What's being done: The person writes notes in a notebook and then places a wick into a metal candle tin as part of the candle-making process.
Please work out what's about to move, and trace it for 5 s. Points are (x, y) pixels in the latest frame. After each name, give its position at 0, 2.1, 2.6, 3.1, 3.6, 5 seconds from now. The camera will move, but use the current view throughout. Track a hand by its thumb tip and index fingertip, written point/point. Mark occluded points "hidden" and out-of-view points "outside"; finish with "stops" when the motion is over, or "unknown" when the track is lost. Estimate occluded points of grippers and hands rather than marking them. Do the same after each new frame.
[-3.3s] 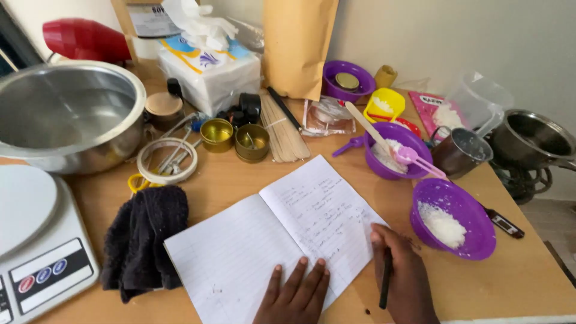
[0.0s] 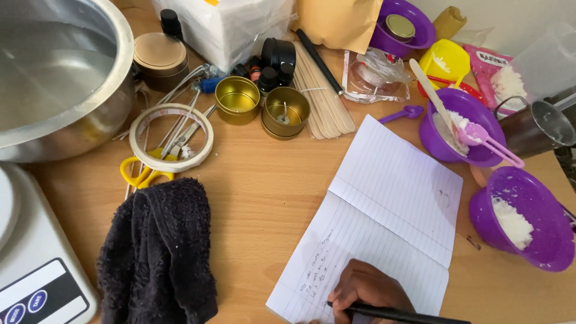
lined notebook: hidden hidden hidden (369, 221) (393, 237) hidden
black pen: (400, 315) (409, 280) (403, 273) (406, 276) (409, 254) (407, 273)
dark hand towel: (158, 255) (158, 255) (158, 255) (158, 255) (165, 222) (133, 204)
right hand: (323, 305)/(343, 315) (350, 288)/(359, 289) (347, 283)/(353, 283) (348, 282)/(360, 284) (356, 274)/(369, 272) (350, 272)/(361, 278)

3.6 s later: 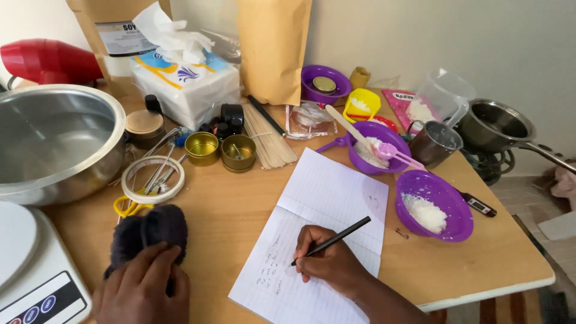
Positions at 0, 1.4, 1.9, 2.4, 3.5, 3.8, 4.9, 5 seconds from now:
lined notebook: (320, 229) hidden hidden (318, 227) (316, 221) (322, 214) (321, 207) (321, 207)
black pen: (332, 240) (331, 254) (331, 251) (335, 254) (335, 202) (339, 199) (329, 199) (330, 199)
dark hand towel: (148, 241) (124, 232) stops
right hand: (298, 263)/(304, 258) (295, 263)/(299, 263) (294, 264)/(300, 263) (300, 262)/(301, 259) (305, 222)/(308, 217) (311, 219)/(313, 217) (304, 213)/(303, 214) (303, 213)/(304, 216)

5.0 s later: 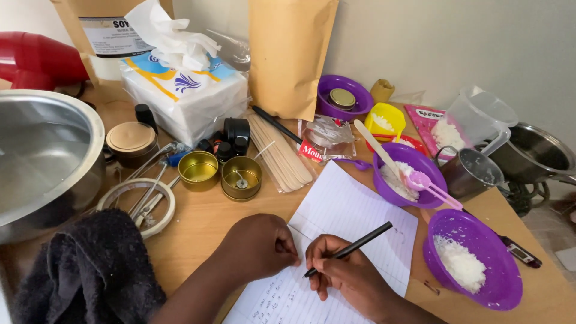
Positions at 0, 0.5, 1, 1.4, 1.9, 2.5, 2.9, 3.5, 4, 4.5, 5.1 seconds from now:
lined notebook: (336, 250) (336, 250) (334, 252) (333, 251) (332, 250) (332, 251) (333, 251) (325, 258) stops
black pen: (350, 248) (350, 248) (350, 243) (346, 260) (347, 266) (346, 266) (348, 271) (353, 248) (347, 292) (344, 298) (345, 292)
right hand: (315, 263)/(316, 268) (309, 263)/(309, 259) (307, 260)/(314, 258) (298, 275)/(316, 278) (297, 280)/(315, 285) (295, 280)/(315, 285) (298, 280)/(317, 282) (307, 262)/(324, 265) (293, 305)/(312, 308) (290, 309)/(313, 311) (290, 303)/(311, 306)

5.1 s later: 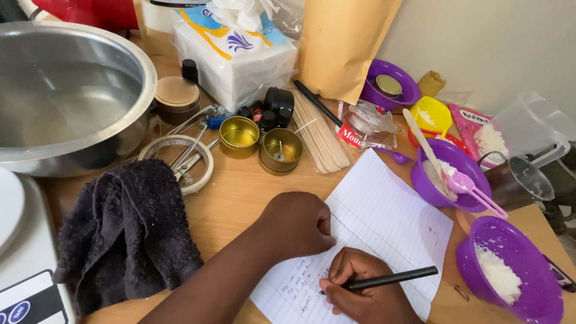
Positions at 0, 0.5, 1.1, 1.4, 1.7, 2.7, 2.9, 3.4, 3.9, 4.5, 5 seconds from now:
black pen: (381, 280) (384, 279) (383, 282) (383, 279) (387, 278) (388, 275) (389, 274) (397, 256) (401, 252) (396, 248) (393, 259)
right hand: (320, 282)/(343, 289) (324, 279)/(345, 287) (324, 282)/(347, 290) (326, 282)/(347, 286) (327, 278)/(348, 284) (329, 275)/(353, 280) (329, 274)/(352, 280) (340, 256)/(354, 263) (349, 247)/(361, 257) (343, 251)/(348, 259) (332, 262)/(346, 267)

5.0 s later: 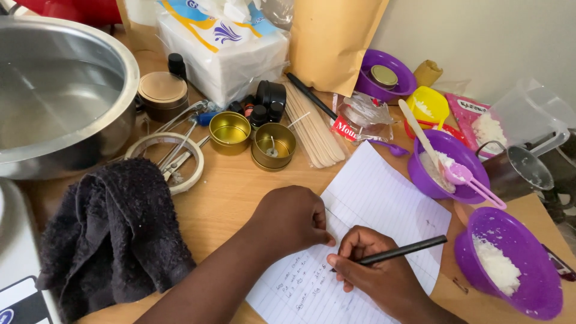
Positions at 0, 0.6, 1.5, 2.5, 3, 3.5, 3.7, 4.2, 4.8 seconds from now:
right hand: (328, 258)/(342, 263) (335, 256)/(349, 252) (335, 265)/(350, 268) (336, 262)/(354, 264) (341, 258)/(354, 263) (339, 250)/(356, 256) (343, 254)/(357, 257) (341, 249)/(357, 256) (341, 246)/(357, 256)

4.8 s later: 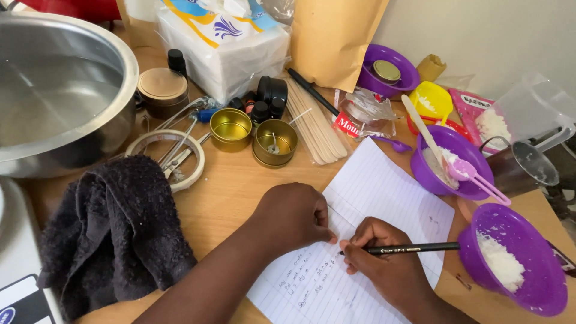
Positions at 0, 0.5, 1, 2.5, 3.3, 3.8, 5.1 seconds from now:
black pen: (400, 248) (403, 250) (406, 249) (391, 290) (394, 279) (392, 279) (397, 276)
right hand: (343, 243)/(360, 252) (345, 240)/(360, 250) (348, 245)/(364, 253) (325, 282)/(347, 289) (331, 279)/(354, 281) (327, 280)/(353, 284) (333, 271)/(352, 275)

